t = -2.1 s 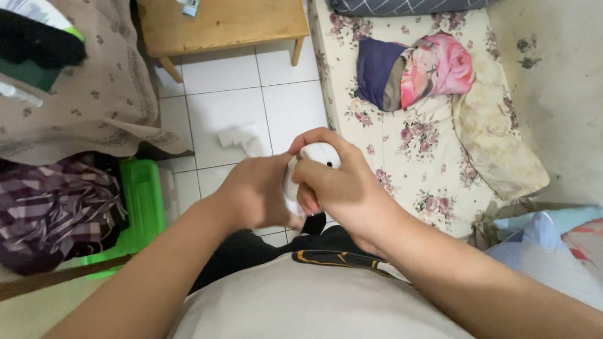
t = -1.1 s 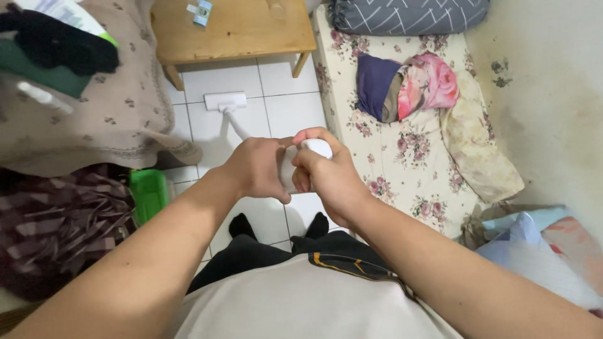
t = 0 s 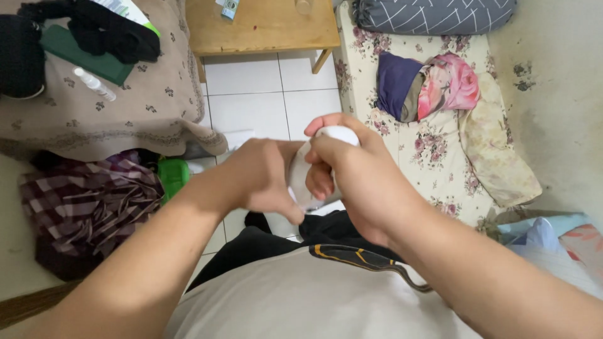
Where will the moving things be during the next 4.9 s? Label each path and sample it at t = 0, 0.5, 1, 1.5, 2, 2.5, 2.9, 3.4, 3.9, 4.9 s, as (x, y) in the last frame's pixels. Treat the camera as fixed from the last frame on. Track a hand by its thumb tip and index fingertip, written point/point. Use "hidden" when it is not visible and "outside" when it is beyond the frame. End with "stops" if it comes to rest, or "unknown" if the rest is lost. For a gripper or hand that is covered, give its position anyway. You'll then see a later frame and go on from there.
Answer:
white stick vacuum cleaner: (303, 176) (288, 159) (316, 190) (345, 207) (373, 218) (363, 199) (365, 190) (371, 179) (366, 175) (390, 189)
left hand: (296, 222)/(310, 173) (285, 198)/(293, 154) (311, 225)/(322, 178) (345, 253)/(334, 204) (385, 256)/(362, 212) (392, 210)/(359, 185) (367, 196)/(348, 177) (375, 193)/(343, 159) (377, 190)/(348, 157) (424, 217)/(392, 194)
right hand: (314, 149)/(311, 135) (294, 146)/(293, 131) (323, 163)/(321, 153) (354, 168)/(347, 166) (370, 193)/(362, 195) (366, 176)/(349, 191) (373, 184)/(356, 181) (377, 167)/(362, 162) (369, 171)/(357, 168) (398, 178)/(385, 181)

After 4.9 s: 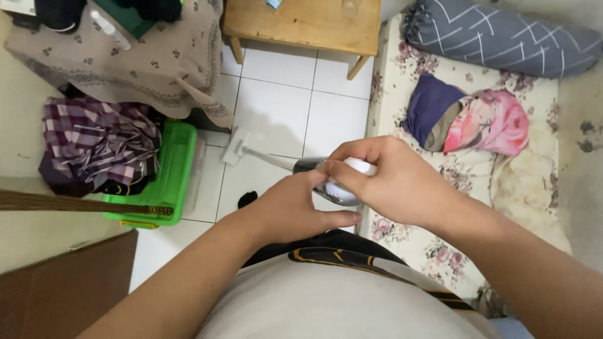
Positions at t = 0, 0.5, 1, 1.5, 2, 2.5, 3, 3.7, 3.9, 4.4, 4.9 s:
white stick vacuum cleaner: (332, 185) (338, 178) (327, 168) (307, 144) (281, 137) (280, 131) (283, 132) (284, 145) (278, 140) (278, 151) (279, 159)
left hand: (355, 223)/(343, 197) (354, 221)/(344, 172) (342, 199)/(344, 154) (330, 180)/(311, 114) (290, 165)/(284, 124) (282, 162)/(277, 124) (286, 167)/(280, 122) (282, 185)/(280, 135) (281, 174)/(281, 125) (278, 188)/(278, 133) (280, 203)/(277, 142)
right hand: (333, 170)/(328, 174) (346, 159)/(339, 161) (332, 142)/(328, 144) (326, 94)/(314, 96) (276, 126)/(285, 93) (264, 154)/(290, 105) (270, 160)/(292, 106) (272, 177)/(289, 122) (270, 170)/(285, 120) (270, 183)/(282, 125) (269, 196)/(282, 133)

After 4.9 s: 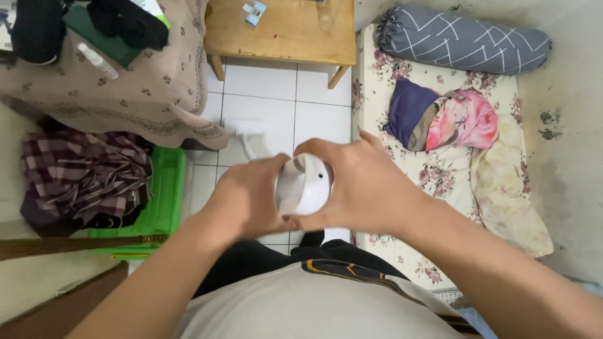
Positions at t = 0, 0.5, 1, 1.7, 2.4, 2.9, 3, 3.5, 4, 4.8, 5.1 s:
white stick vacuum cleaner: (294, 186) (288, 172) (292, 188) (311, 208) (308, 186) (314, 184) (308, 180) (319, 202) (306, 178) (291, 184) (289, 196)
left hand: (298, 228)/(285, 167) (289, 205)/(285, 156) (290, 229)/(287, 166) (313, 252)/(303, 194) (309, 225)/(303, 169) (313, 227)/(306, 168) (309, 216)/(303, 162) (318, 245)/(310, 179) (303, 211)/(299, 163) (291, 219)/(289, 165) (291, 239)/(287, 165)
right hand: (295, 229)/(297, 162) (287, 203)/(294, 155) (289, 222)/(295, 165) (316, 249)/(317, 183) (315, 224)/(313, 163) (320, 221)/(318, 161) (312, 213)/(311, 163) (333, 237)/(322, 177) (311, 211)/(312, 157) (294, 219)/(294, 160) (292, 235)/(287, 171)

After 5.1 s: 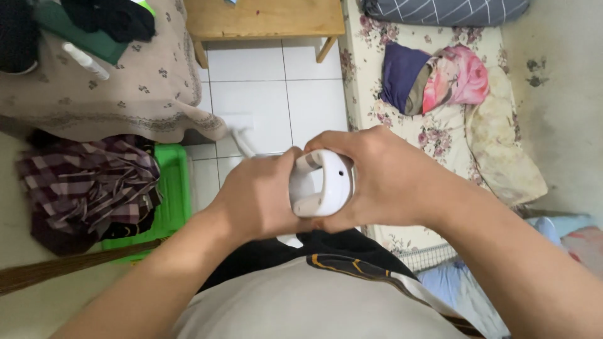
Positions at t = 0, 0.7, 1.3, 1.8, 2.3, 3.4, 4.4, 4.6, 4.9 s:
white stick vacuum cleaner: (309, 185) (333, 157) (345, 158) (350, 141) (363, 150) (399, 183) (411, 186) (377, 170) (394, 189)
left hand: (315, 226)/(299, 152) (346, 195)/(324, 147) (349, 201)/(341, 156) (364, 187)/(339, 121) (366, 188)/(353, 148) (386, 201)/(373, 165) (398, 213)/(385, 175) (393, 207)/(375, 170) (380, 197)/(363, 158)
right hand: (323, 225)/(306, 160) (324, 144)/(344, 104) (340, 141)/(347, 108) (388, 111)/(372, 100) (399, 123)/(383, 118) (439, 143)/(418, 143) (434, 171)/(420, 170) (404, 152)/(391, 154) (433, 140)/(413, 145)

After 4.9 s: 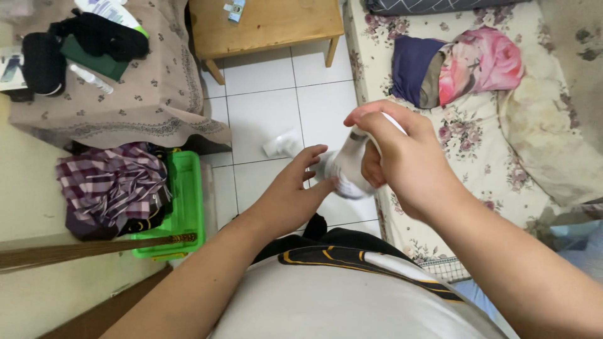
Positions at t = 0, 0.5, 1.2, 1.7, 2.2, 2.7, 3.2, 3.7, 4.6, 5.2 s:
white stick vacuum cleaner: (347, 173) (304, 144) (256, 157) (207, 214) (199, 202) (215, 204) (224, 197) (200, 218) (193, 194) (218, 170)
left hand: (337, 183)/(327, 149) (317, 180)/(311, 153) (258, 175)/(260, 146) (207, 198)/(229, 177) (204, 208)/(217, 178) (215, 202)/(235, 181) (232, 191)/(241, 173) (208, 205)/(230, 194) (192, 220)/(210, 174) (212, 207)/(233, 174)
right hand: (364, 118)/(350, 126) (337, 110)/(324, 117) (280, 126)/(272, 129) (220, 168)/(214, 175) (213, 177)/(205, 179) (211, 146)/(206, 153) (229, 169)/(221, 170) (206, 162)/(202, 163) (195, 152)/(193, 153) (217, 143)/(216, 148)

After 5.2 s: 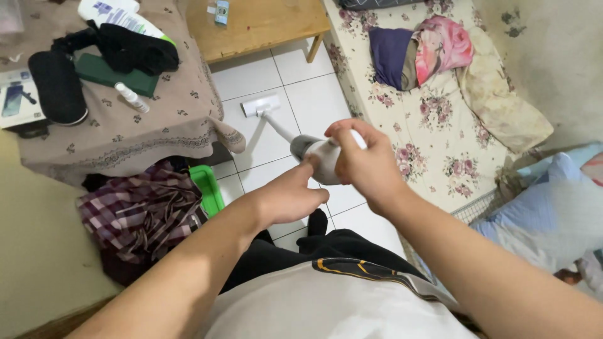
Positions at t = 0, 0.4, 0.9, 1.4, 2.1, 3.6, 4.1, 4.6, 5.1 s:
white stick vacuum cleaner: (322, 159) (348, 164) (400, 143) (421, 122) (450, 113) (436, 101) (441, 111) (462, 123) (513, 127)
left hand: (324, 195)/(315, 166) (345, 201)/(334, 179) (396, 174)/(383, 151) (436, 155)/(402, 136) (474, 160)/(441, 116) (438, 124)/(432, 98) (448, 147)/(423, 102) (474, 154)/(447, 133) (523, 148)/(492, 137)
right hand: (337, 130)/(328, 137) (365, 133)/(355, 137) (418, 103)/(405, 112) (443, 99)/(430, 107) (467, 93)/(454, 103) (452, 88)/(451, 82) (461, 97)/(458, 92) (474, 108)/(470, 106) (518, 104)/(511, 104)

